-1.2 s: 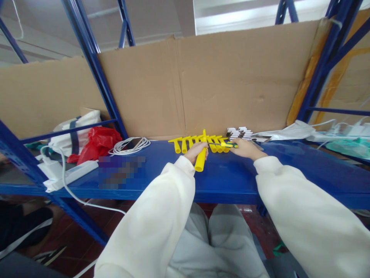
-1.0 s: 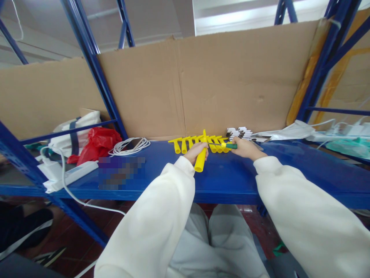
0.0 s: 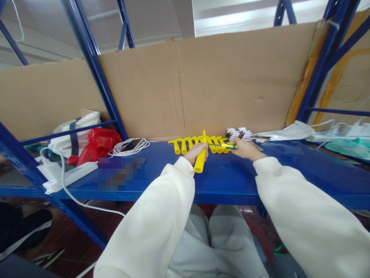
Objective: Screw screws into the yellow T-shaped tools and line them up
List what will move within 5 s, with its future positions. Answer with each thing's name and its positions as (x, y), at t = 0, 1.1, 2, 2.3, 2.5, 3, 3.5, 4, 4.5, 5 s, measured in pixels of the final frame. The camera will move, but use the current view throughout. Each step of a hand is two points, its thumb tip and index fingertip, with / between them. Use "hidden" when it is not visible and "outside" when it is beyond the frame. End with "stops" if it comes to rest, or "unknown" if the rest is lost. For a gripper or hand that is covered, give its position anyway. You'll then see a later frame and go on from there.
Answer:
green and yellow screwdriver: (228, 146) (227, 146) (228, 148) (228, 147) (228, 148) (223, 157) stops
left hand: (208, 148)/(209, 146) (209, 147)/(209, 147) (207, 148)/(208, 147) (208, 148)/(208, 147) (207, 147)/(207, 147) (210, 150)/(211, 149) (215, 154)/(214, 154) stops
right hand: (232, 151)/(230, 145) (232, 151)/(229, 146) (232, 152)/(229, 148) (232, 152)/(229, 149) (233, 152)/(229, 148) (224, 154)/(221, 153) (216, 150)/(219, 150) (216, 152)/(220, 151) stops

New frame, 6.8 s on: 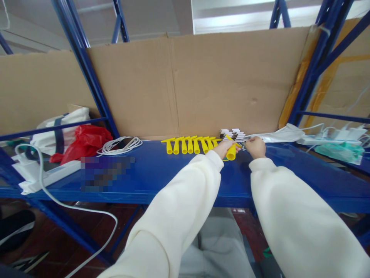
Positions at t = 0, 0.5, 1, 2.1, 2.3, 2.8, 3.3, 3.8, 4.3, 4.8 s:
yellow T-shaped tool: hidden (192, 144) (195, 158) (194, 157) (194, 157) (193, 157) (194, 159) stops
green and yellow screwdriver: (216, 159) (216, 159) (216, 159) (217, 158) (217, 156) (222, 145) (221, 142) stops
right hand: (247, 143)/(245, 141) (238, 152)/(235, 149) unknown

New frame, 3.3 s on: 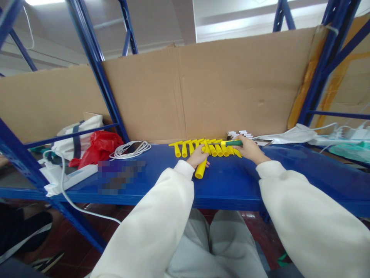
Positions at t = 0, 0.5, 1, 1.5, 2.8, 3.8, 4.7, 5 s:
right hand: (234, 146)/(232, 141) (233, 146)/(232, 142) (233, 146)/(232, 142) (233, 146)/(232, 142) (235, 151)/(234, 147) stops

